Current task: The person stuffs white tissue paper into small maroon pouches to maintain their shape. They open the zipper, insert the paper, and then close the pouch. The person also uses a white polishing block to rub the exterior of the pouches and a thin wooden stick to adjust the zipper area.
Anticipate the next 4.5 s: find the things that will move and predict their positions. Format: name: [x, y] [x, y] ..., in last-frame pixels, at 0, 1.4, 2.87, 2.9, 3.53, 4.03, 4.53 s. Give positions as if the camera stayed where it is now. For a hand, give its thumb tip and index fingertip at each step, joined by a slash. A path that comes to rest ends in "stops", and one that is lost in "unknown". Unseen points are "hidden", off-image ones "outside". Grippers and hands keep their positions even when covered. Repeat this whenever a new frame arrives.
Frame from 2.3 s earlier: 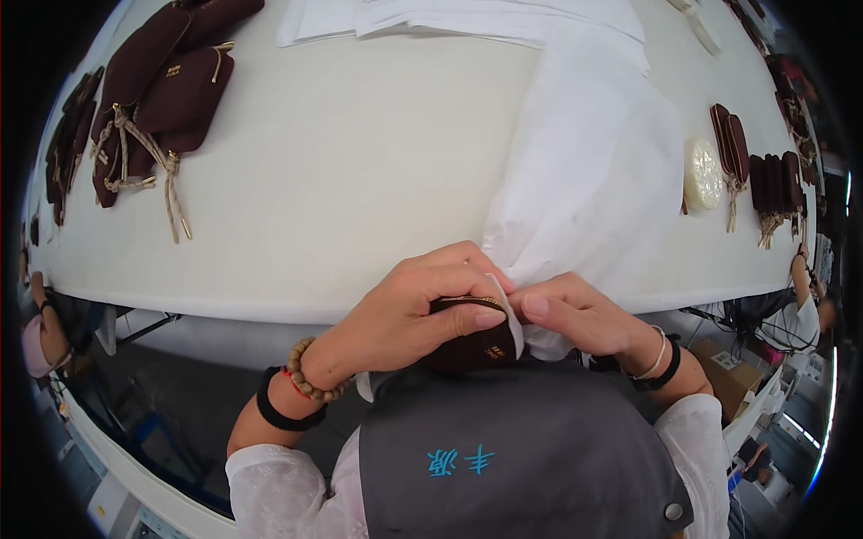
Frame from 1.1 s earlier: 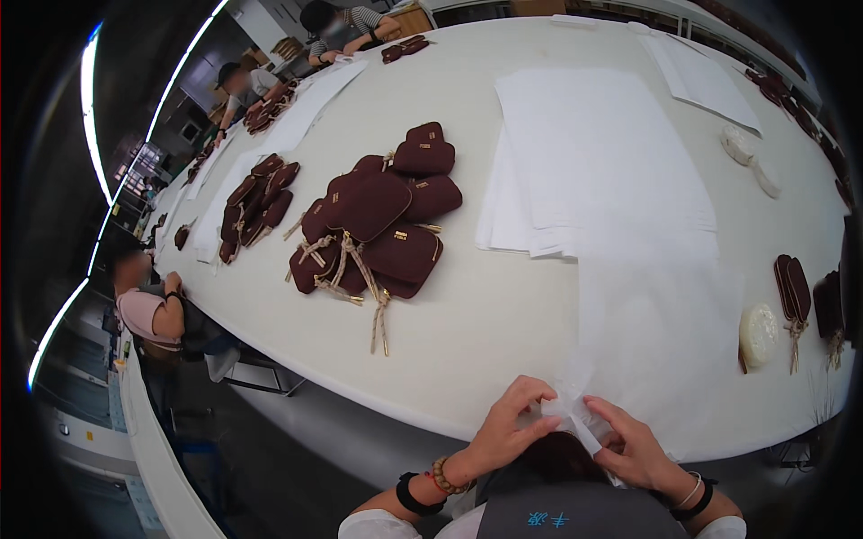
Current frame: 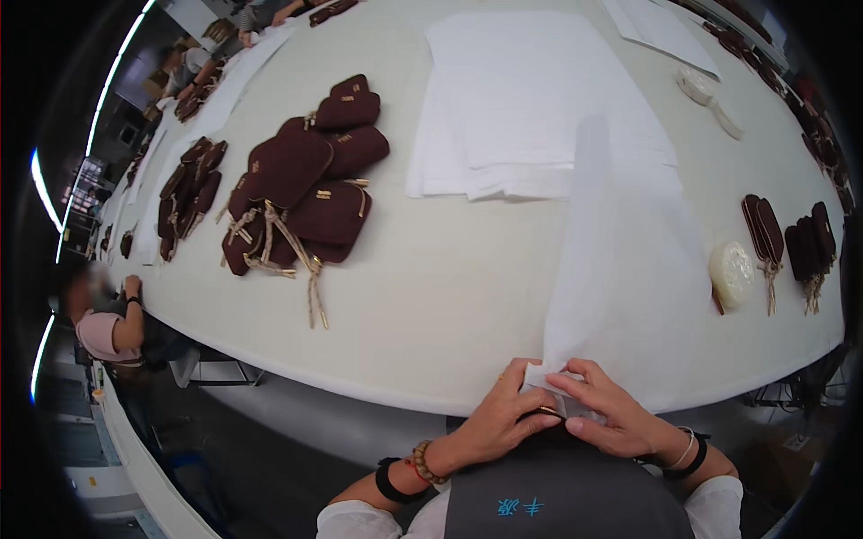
maroon zippered pouch: [545, 429] [572, 391] [522, 326] [521, 328] [548, 327] [529, 337] [549, 349]
white tissue paper sheet: [623, 276] [710, 300] [633, 272] [626, 271] [655, 281] [620, 265] [652, 299]
left hand: [554, 423]/[553, 411] [568, 407]/[585, 359] [520, 316]/[489, 271] [521, 317]/[490, 272] [558, 331]/[504, 276] [532, 323]/[494, 285] [537, 317]/[513, 300]
right hand: [572, 428]/[554, 379] [628, 384]/[584, 374] [559, 400]/[559, 361] [558, 394]/[559, 362] [551, 386]/[565, 396] [587, 368]/[584, 357] [563, 389]/[552, 396]

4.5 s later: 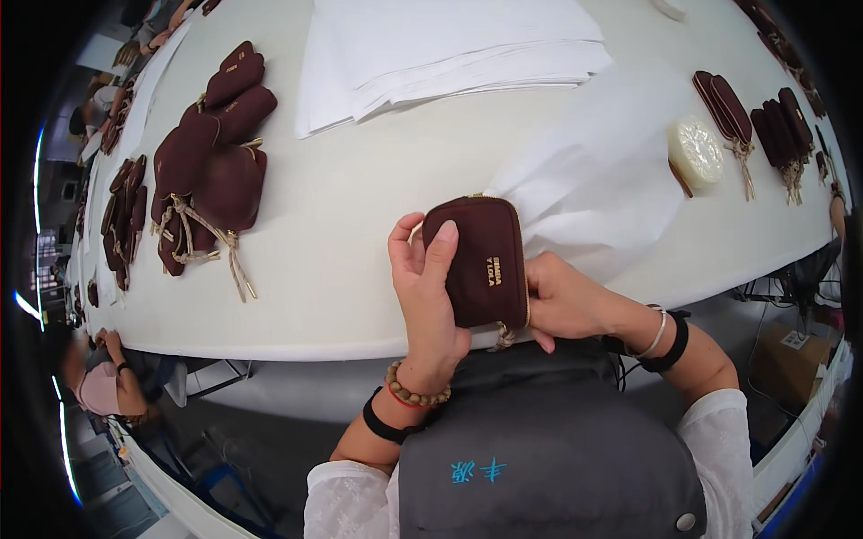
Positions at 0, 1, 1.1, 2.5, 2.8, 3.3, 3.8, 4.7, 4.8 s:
maroon zippered pouch: [476, 263] [487, 274] [497, 295] [525, 363] [532, 367] [521, 343] [498, 344] [482, 278] [485, 274]
white tissue paper sheet: [593, 182] [571, 182] [544, 182] [523, 224] [508, 238] [535, 227] [570, 244] [600, 205] [556, 158]
left hand: [448, 228]/[423, 215] [421, 262]/[414, 238] [419, 268]/[410, 243] [466, 344]/[477, 288] [506, 393]/[515, 313] [475, 293]/[488, 284] [473, 261]/[450, 214] [473, 260]/[412, 212] [499, 304]/[460, 227]
right hand: [504, 307]/[495, 317] [512, 319]/[508, 302] [523, 325]/[521, 309] [554, 359]/[568, 349] [545, 357]/[575, 350] [569, 328]/[568, 350] [530, 359]/[509, 351] [499, 322]/[514, 307] [500, 318]/[504, 293]

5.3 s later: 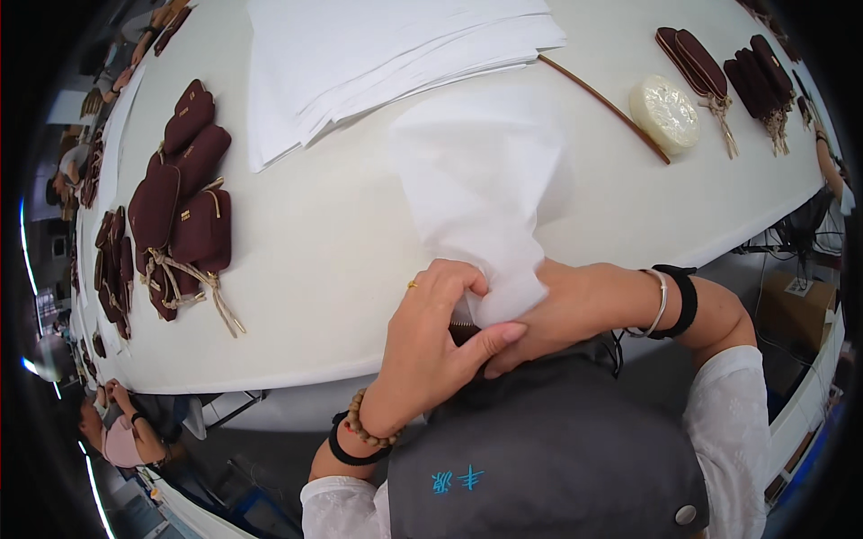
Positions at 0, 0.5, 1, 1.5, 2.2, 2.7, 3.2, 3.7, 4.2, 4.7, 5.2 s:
maroon zippered pouch: [472, 342] [487, 327] [486, 348] [464, 366] [510, 364] [449, 258] [483, 267] [505, 266] [519, 255] [496, 336] [504, 349]
white tissue paper sheet: [485, 195] [461, 198] [433, 226] [439, 268] [471, 265] [474, 157] [599, 161] [599, 123] [621, 188] [494, 250] [504, 242]
left hand: [508, 314]/[481, 285] [440, 335]/[434, 302] [436, 349]/[436, 340] [425, 338]/[420, 334] [473, 397]/[487, 342] [423, 298]/[395, 249] [482, 296]/[454, 237] [524, 337]/[487, 229] [491, 295]/[470, 222] [423, 316]/[448, 300] [432, 315]/[444, 308]
right hand: [497, 365]/[499, 327] [523, 357]/[529, 323] [546, 285]/[533, 283] [518, 358]/[510, 343] [516, 327]/[524, 345] [502, 260]/[487, 279] [545, 315]/[495, 296] [548, 251]/[497, 276] [530, 275]/[500, 269] [519, 338]/[536, 309] [539, 345]/[535, 321]

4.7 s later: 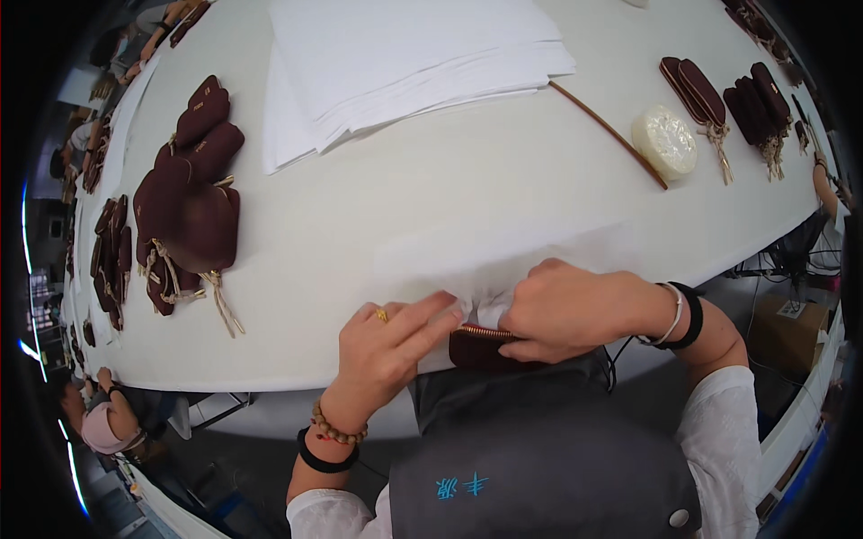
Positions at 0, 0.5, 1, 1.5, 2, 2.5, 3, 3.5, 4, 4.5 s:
maroon zippered pouch: [496, 349] [504, 362] [500, 372] [487, 381] [505, 374] [492, 374] [485, 377] [510, 364] [512, 358] [507, 375]
white tissue paper sheet: [499, 267] [509, 260] [490, 285] [471, 302] [485, 310] [474, 319] [462, 320] [476, 312] [480, 307] [500, 325]
left hand: [427, 327]/[453, 312] [435, 326]/[448, 320] [437, 339]/[444, 324] [455, 394]/[452, 381] [466, 396]/[466, 388] [461, 392]/[462, 381] [454, 385]/[459, 363] [431, 370]/[431, 351] [444, 342]/[448, 338] [471, 380]/[488, 370]
right hand: [519, 352]/[535, 325] [537, 359]/[535, 336] [537, 368]/[536, 345] [550, 310]/[523, 302] [546, 324]/[535, 324] [535, 325]/[516, 328] [516, 361]/[545, 359] [533, 337]/[565, 340] [533, 339]/[560, 343] [541, 361]/[570, 360]

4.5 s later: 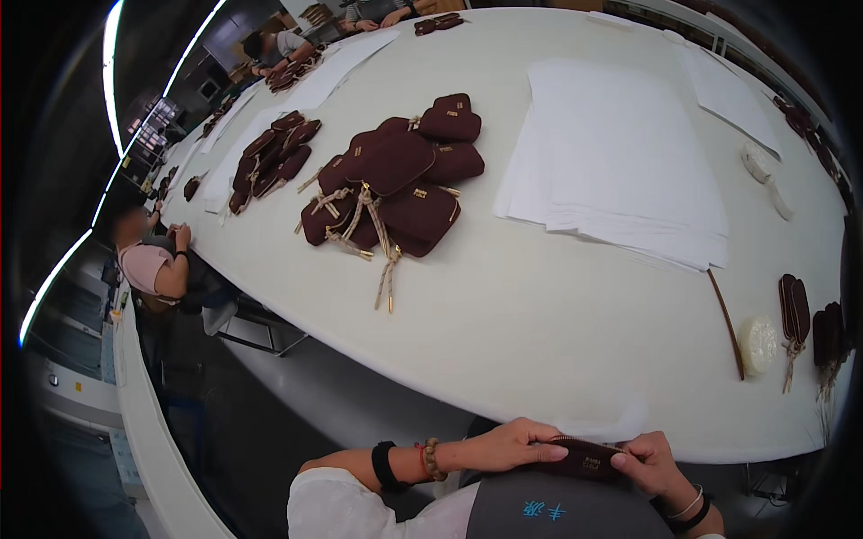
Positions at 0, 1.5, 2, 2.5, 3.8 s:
maroon zippered pouch: [583, 459] [584, 453] [577, 459] [590, 452] [567, 449]
white tissue paper sheet: [600, 420] [585, 421] [582, 443] [577, 446] [566, 449]
left hand: [562, 448]/[568, 451] [581, 451]/[588, 423] [573, 451]/[576, 436] [564, 464]/[562, 457] [540, 443]/[574, 417]
right hand: [612, 459]/[627, 470] [596, 471]/[598, 425] [605, 462]/[604, 445] [611, 453]/[616, 419] [599, 443]/[601, 426]

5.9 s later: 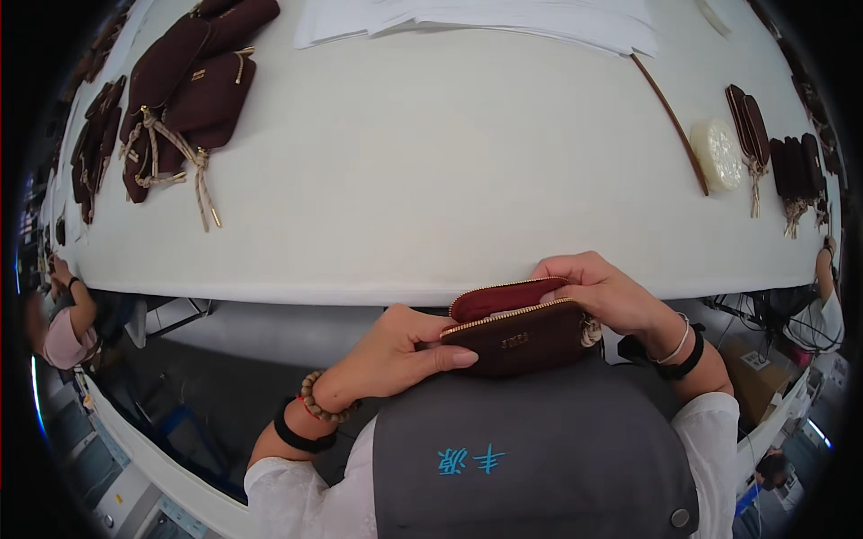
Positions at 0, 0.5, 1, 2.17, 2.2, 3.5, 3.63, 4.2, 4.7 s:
maroon zippered pouch: [515, 330] [492, 305] [504, 291] [412, 194] [407, 196] [472, 203] [492, 210] [506, 224] [469, 201]
white tissue paper sheet: [510, 313] [489, 289] hidden [412, 191] [407, 194] hidden hidden hidden hidden
thin wooden stick: [676, 121] [676, 121] [676, 121] [653, 109] [651, 109] [562, 231] [568, 226] [600, 239] [591, 238]
left hand: [471, 353]/[480, 330] [458, 309]/[461, 292] [476, 258]/[476, 263] [342, 178]/[398, 147] [335, 183]/[398, 154] [486, 207]/[440, 134] [511, 221]/[470, 136] [509, 230]/[490, 160] [465, 206]/[433, 144]
right hand: [540, 293]/[525, 300] [541, 315]/[540, 308] [545, 264]/[535, 292] [674, 151]/[671, 131] [673, 151]/[669, 133] [615, 258]/[620, 252] [591, 241]/[615, 254] [592, 239]/[619, 251] [614, 252]/[633, 271]

